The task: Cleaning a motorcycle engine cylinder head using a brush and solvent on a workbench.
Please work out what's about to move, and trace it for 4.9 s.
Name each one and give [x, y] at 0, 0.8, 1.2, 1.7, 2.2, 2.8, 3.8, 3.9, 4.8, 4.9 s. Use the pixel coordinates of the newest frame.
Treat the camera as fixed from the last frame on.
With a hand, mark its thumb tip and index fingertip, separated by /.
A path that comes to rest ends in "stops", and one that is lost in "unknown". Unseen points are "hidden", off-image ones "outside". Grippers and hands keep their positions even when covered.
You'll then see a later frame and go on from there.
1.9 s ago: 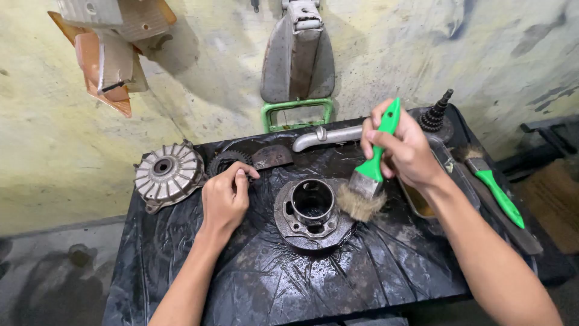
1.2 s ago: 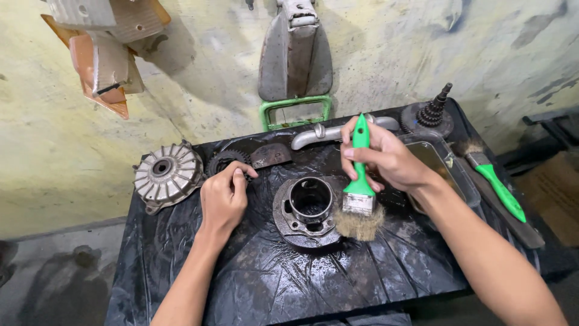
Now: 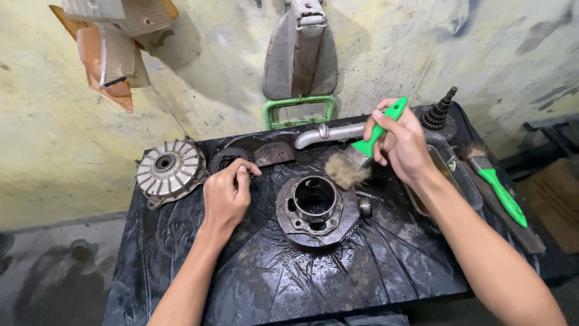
green-handled paintbrush: [367, 145] [372, 154] [377, 153] [377, 140] [425, 144] [406, 224] [405, 229] [410, 233] [344, 267] [359, 262]
right hand: [378, 112]/[378, 106] [375, 117]/[372, 108] [380, 115]/[374, 104] [389, 105]/[386, 95] [454, 110]/[452, 106] [438, 214]/[448, 210] [431, 221]/[447, 227] [438, 228]/[454, 234] [354, 273]/[375, 269] [376, 264]/[398, 262]

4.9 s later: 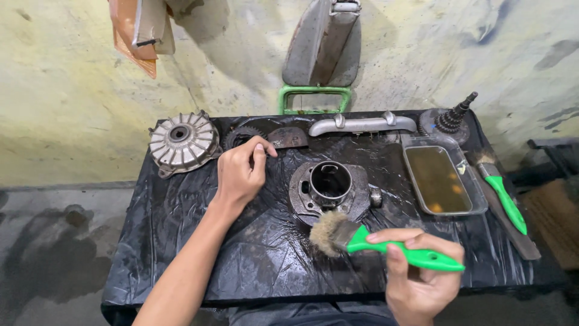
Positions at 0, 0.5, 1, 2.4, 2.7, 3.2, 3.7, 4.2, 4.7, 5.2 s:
green-handled paintbrush: [376, 244] [378, 242] [403, 235] [405, 209] [420, 201] [413, 184] [387, 147] [402, 146] [381, 141] [371, 129]
right hand: [394, 246]/[415, 246] [399, 239]/[417, 242] [430, 226]/[444, 232] [433, 192]/[439, 192] [448, 183]/[457, 183] [437, 162]/[445, 162] [389, 113]/[388, 108] [401, 130]/[397, 110] [374, 122]/[380, 107] [359, 113]/[364, 91]

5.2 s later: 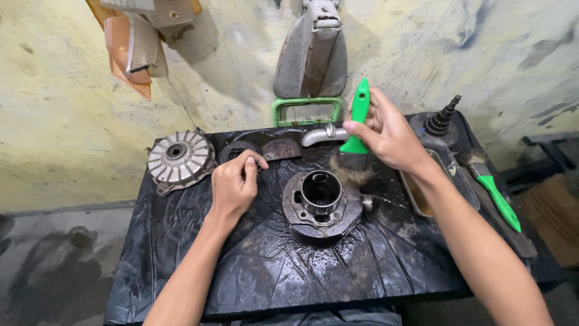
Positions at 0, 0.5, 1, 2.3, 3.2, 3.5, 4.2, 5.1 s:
green-handled paintbrush: [356, 138] [351, 144] [360, 132] [367, 155] [362, 145] [366, 147] [318, 145] [299, 182]
right hand: [343, 123]/[346, 102] [341, 143]/[332, 123] [349, 129]/[346, 113] [358, 155]/[360, 146] [352, 143]/[352, 131] [357, 143]/[356, 131] [314, 151]/[312, 140] [299, 187]/[299, 182]

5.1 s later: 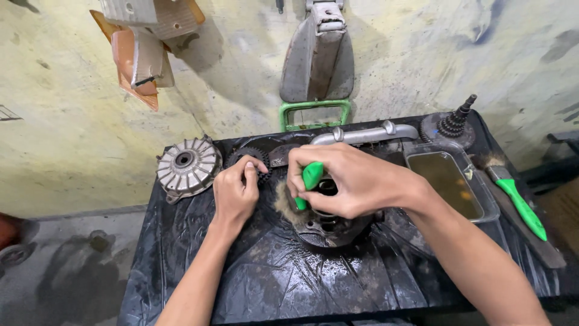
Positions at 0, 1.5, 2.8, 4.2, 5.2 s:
green-handled paintbrush: [303, 192] [372, 160] [374, 144] [371, 152] [372, 154]
right hand: [303, 198]/[302, 192] [351, 159]/[356, 155] [361, 144]/[367, 140] [362, 146]/[366, 143] [365, 149]/[365, 145]

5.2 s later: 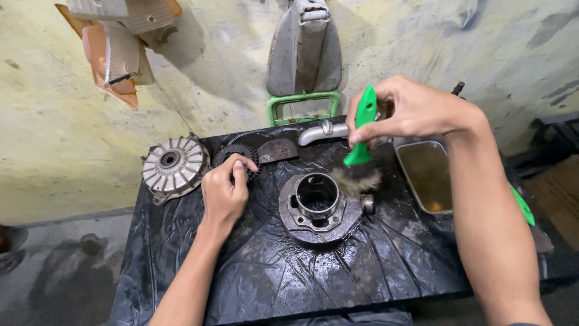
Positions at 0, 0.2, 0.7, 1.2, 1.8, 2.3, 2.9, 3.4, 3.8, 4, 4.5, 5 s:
green-handled paintbrush: [360, 147] [362, 142] [356, 136] [357, 133] [368, 149] [354, 137] [345, 138] [360, 136] [306, 143] [289, 168] [288, 193] [287, 178]
right hand: [353, 142]/[353, 138] [353, 137]/[354, 135] [345, 133]/[344, 127] [348, 127]/[343, 118] [357, 142]/[360, 139] [343, 136]/[343, 128] [335, 137]/[338, 135] [360, 131]/[357, 119] [301, 142]/[302, 125] [284, 172]/[284, 149] [290, 194]/[289, 183] [288, 181]/[286, 173]

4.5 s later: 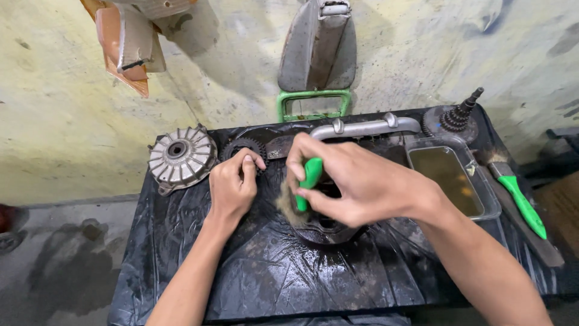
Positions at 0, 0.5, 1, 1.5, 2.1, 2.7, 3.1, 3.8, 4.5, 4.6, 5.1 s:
green-handled paintbrush: [303, 192] [301, 176] [328, 217] [384, 190] [380, 185] [384, 166] [373, 152] [369, 165] [377, 143] [378, 160] [375, 152]
right hand: [304, 193]/[305, 181] [302, 179]/[301, 171] [340, 220]/[329, 210] [384, 183]/[389, 176] [371, 181]/[382, 170] [372, 160]/[373, 147] [356, 147]/[365, 135] [351, 163]/[358, 155] [364, 131]/[369, 123] [366, 153]/[369, 145] [364, 145]/[366, 136]

